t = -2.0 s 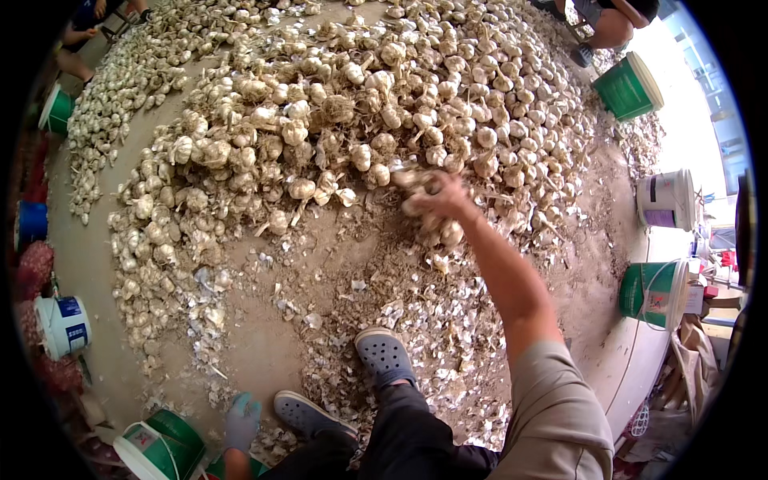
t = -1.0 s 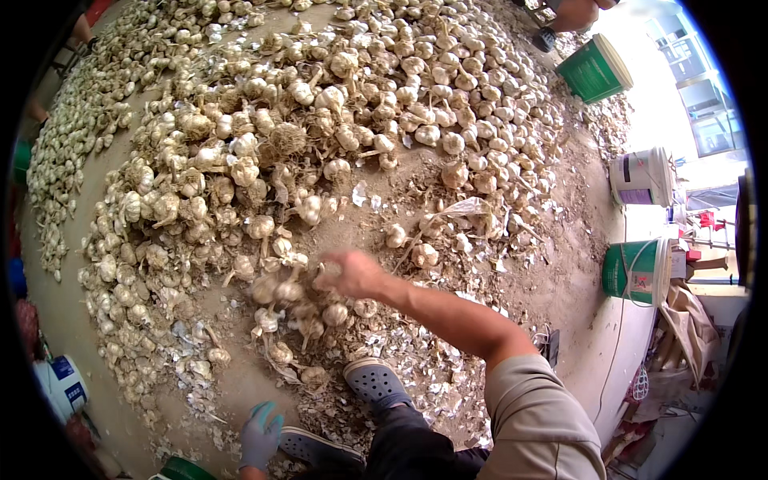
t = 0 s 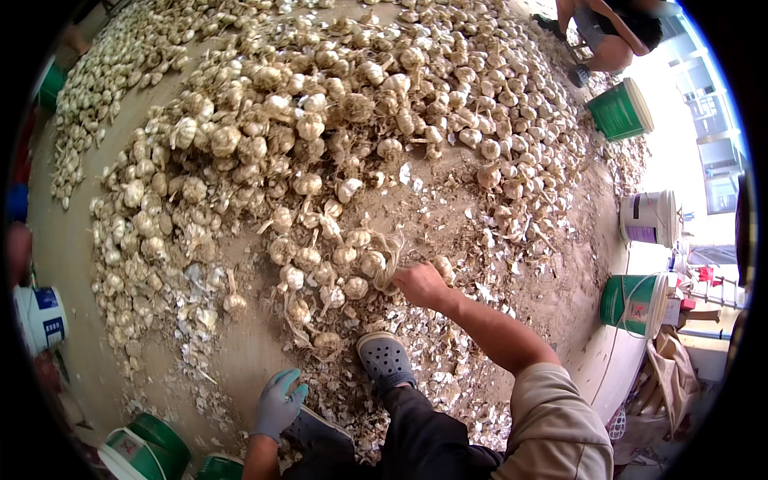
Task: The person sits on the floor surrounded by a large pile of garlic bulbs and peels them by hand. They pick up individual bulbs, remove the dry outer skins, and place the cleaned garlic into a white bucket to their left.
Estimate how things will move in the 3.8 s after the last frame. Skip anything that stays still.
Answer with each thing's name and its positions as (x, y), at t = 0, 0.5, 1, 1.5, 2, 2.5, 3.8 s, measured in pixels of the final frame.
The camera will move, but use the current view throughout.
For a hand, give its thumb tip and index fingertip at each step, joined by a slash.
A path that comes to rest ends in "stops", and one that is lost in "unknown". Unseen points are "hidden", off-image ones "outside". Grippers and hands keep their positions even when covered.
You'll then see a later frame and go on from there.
garlic bulb: (330, 226) (330, 226) (330, 226) (325, 212) (269, 336) (288, 342) (266, 369)
left hand: (303, 389)/(294, 375) (311, 390)/(302, 375) (300, 365)/(293, 349) (291, 376)/(280, 358) (250, 349)/(254, 336) (252, 368)/(259, 349) (250, 378)/(257, 356)
right hand: (393, 282)/(397, 286) (373, 290)/(383, 286) (417, 303)/(418, 305) (331, 216)/(323, 202) (273, 354)/(279, 354) (282, 350)/(284, 346) (280, 347)/(270, 341)

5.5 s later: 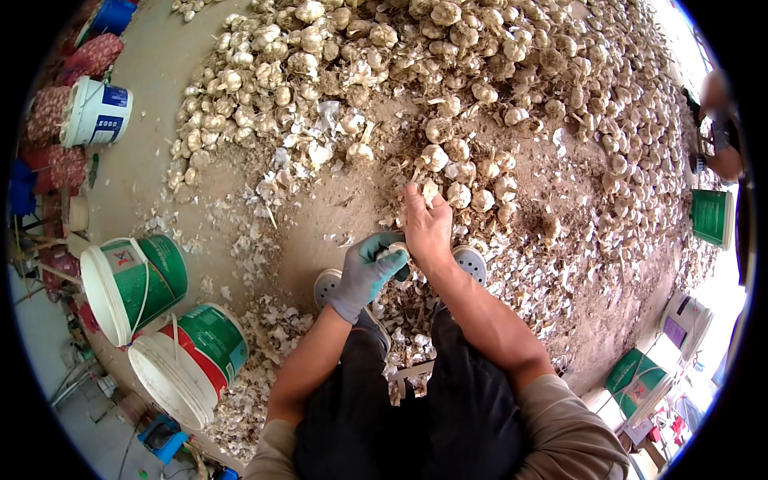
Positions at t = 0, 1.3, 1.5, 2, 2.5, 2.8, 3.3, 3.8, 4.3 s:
garlic bulb: (395, 252) (371, 255) (354, 250) (121, 333) hidden hidden hidden hidden hidden
garlic bulb: (439, 130) (439, 130) (439, 130) (439, 130) (439, 130) (439, 130) (376, 209) (344, 237) (357, 230)
left hand: (402, 253)/(405, 242) (388, 260)/(371, 217) (358, 245)/(375, 229) (106, 322)/(111, 319) (208, 254)/(194, 238) (378, 232)/(375, 206) (362, 187)/(370, 188) (324, 212)/(343, 214) (367, 231)/(339, 197)
right hand: (408, 184)/(402, 194) (367, 231)/(374, 239) (373, 229)/(379, 230) (366, 250)/(382, 254) (386, 282)/(395, 255) (450, 140)/(453, 136) (371, 210)/(372, 206) (347, 236)/(347, 227) (348, 218)/(349, 214)

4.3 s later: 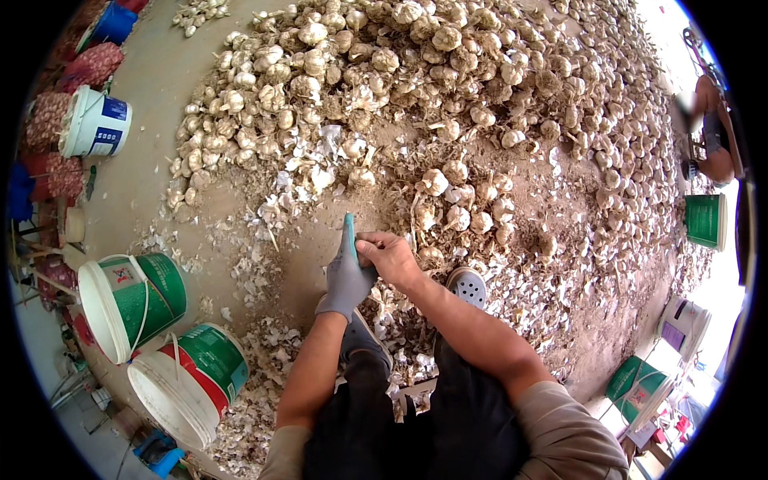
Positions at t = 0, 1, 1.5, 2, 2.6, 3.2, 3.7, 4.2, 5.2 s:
left hand: (373, 254)/(346, 220) (347, 239)/(374, 238) (360, 241)/(369, 229) (348, 231)/(363, 226) (347, 225)/(361, 225) (353, 230)/(362, 227) (357, 240)/(357, 228) (360, 242)/(361, 227) (305, 223)/(339, 207)
right hand: (356, 242)/(355, 237) (386, 221)/(388, 239) (375, 238)/(375, 240) (363, 257)/(371, 279) (369, 265)/(373, 270) (368, 268)/(376, 275) (364, 280)/(370, 272) (371, 268)/(376, 264) (374, 268)/(383, 272)

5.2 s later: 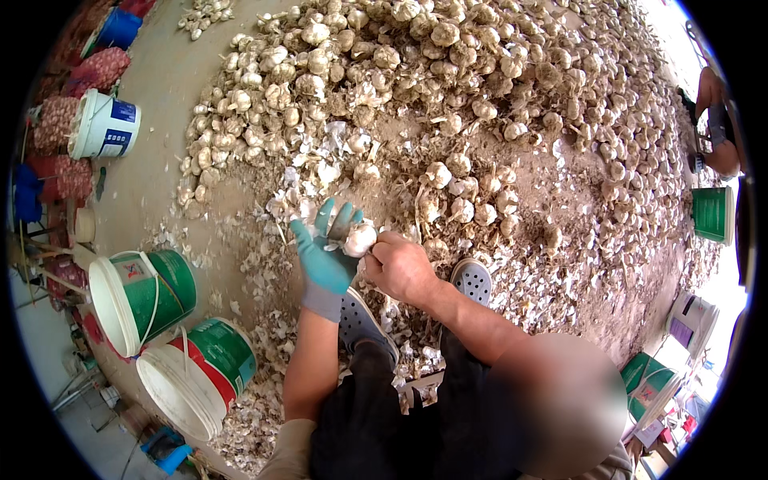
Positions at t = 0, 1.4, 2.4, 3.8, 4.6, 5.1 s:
garlic bulb: (360, 238) (336, 260) (355, 283) (378, 268) (368, 277) (374, 295)
garlic bulb: (437, 175) (376, 215) (349, 255) (368, 233) (363, 240) (369, 250)
left hand: (300, 216)/(334, 200) (328, 234)/(325, 228) (328, 238)/(362, 241) (366, 240)/(357, 210) (336, 234)/(361, 216) (350, 246)/(372, 225)
right hand: (370, 259)/(379, 263) (379, 226)/(369, 200) (351, 244)/(349, 237) (378, 240)/(375, 241) (365, 239)/(366, 229) (378, 220)/(371, 235)

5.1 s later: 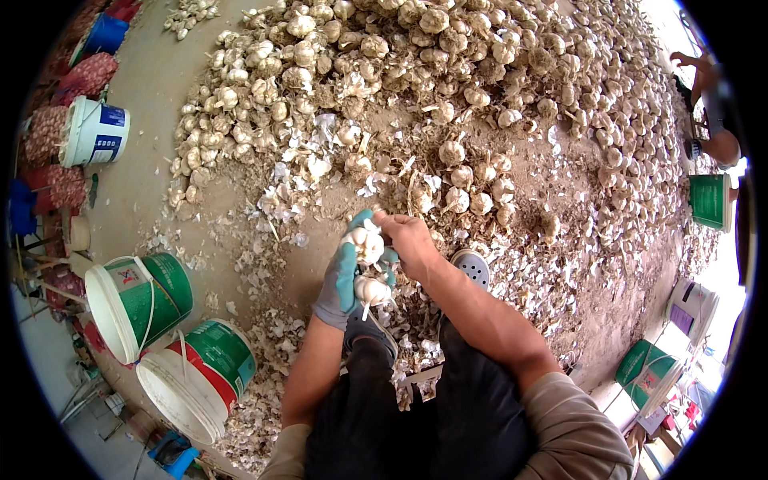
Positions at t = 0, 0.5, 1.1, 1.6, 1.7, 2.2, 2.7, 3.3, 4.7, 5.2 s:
garlic bulb: (372, 290) (369, 279) (375, 284) (375, 287) (373, 286) (366, 273) (360, 297) (353, 301) hidden hidden
garlic bulb: (365, 245) (366, 240) (377, 247) (374, 248) (372, 249) (357, 228) (357, 258) (352, 266) hidden hidden
garlic bulb with long stem: (421, 198) (421, 198) (421, 198) (421, 198) (421, 198) (421, 198) (421, 198) (421, 198) (393, 243) (371, 250)
left hand: (346, 241)/(368, 219) (369, 238)/(368, 213) (364, 243)/(374, 228) (379, 257)/(371, 229) (371, 252)/(367, 226) (329, 231)/(358, 221) (329, 235)/(372, 251) (322, 249)/(367, 266) (376, 234)/(401, 231) (341, 222)/(368, 233)
right hand: (375, 213)/(368, 230) (368, 254)/(375, 231) (380, 228)/(379, 236) (364, 238)/(371, 236) (369, 232)/(370, 238) (356, 243)/(370, 214) (353, 243)/(354, 242) (357, 245)/(357, 244) (391, 261)/(396, 232) (369, 241)/(375, 240)

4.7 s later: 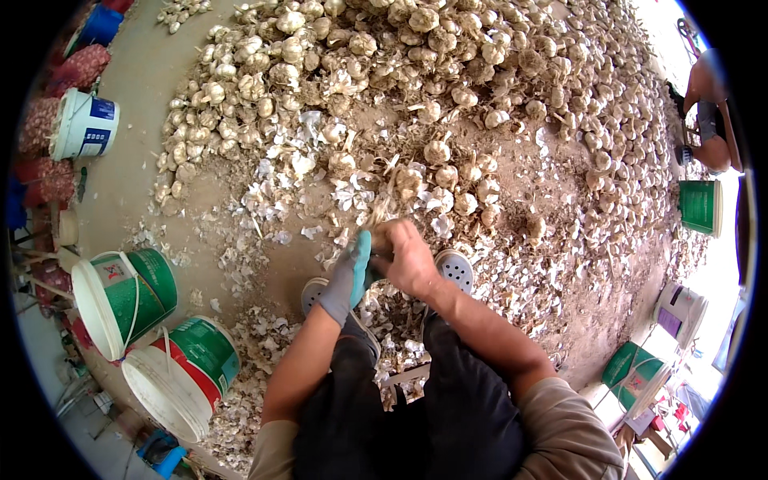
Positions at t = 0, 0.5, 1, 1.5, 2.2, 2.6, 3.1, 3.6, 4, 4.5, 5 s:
garlic bulb with long stem: (379, 241) (357, 248) (363, 250) (342, 246) (336, 256) (341, 251) (343, 249) (337, 247) (344, 244) (342, 248) (338, 250)
left hand: (362, 232)/(388, 229) (328, 219)/(354, 230) (339, 230)/(368, 221) (321, 221)/(342, 214) (313, 221)/(339, 222) (319, 230)/(337, 226) (335, 228)/(338, 219) (319, 229)/(333, 221) (348, 244)/(347, 224) (331, 242)/(343, 228) (342, 253)/(342, 229)
right hand: (377, 259)/(382, 230) (355, 239)/(360, 238) (405, 205)/(397, 207) (343, 257)/(350, 275) (351, 272)/(359, 275) (345, 269)/(356, 275) (353, 270)/(362, 273) (338, 271)/(347, 276) (351, 270)/(351, 273) (358, 274)/(366, 268) (348, 278)/(354, 285)

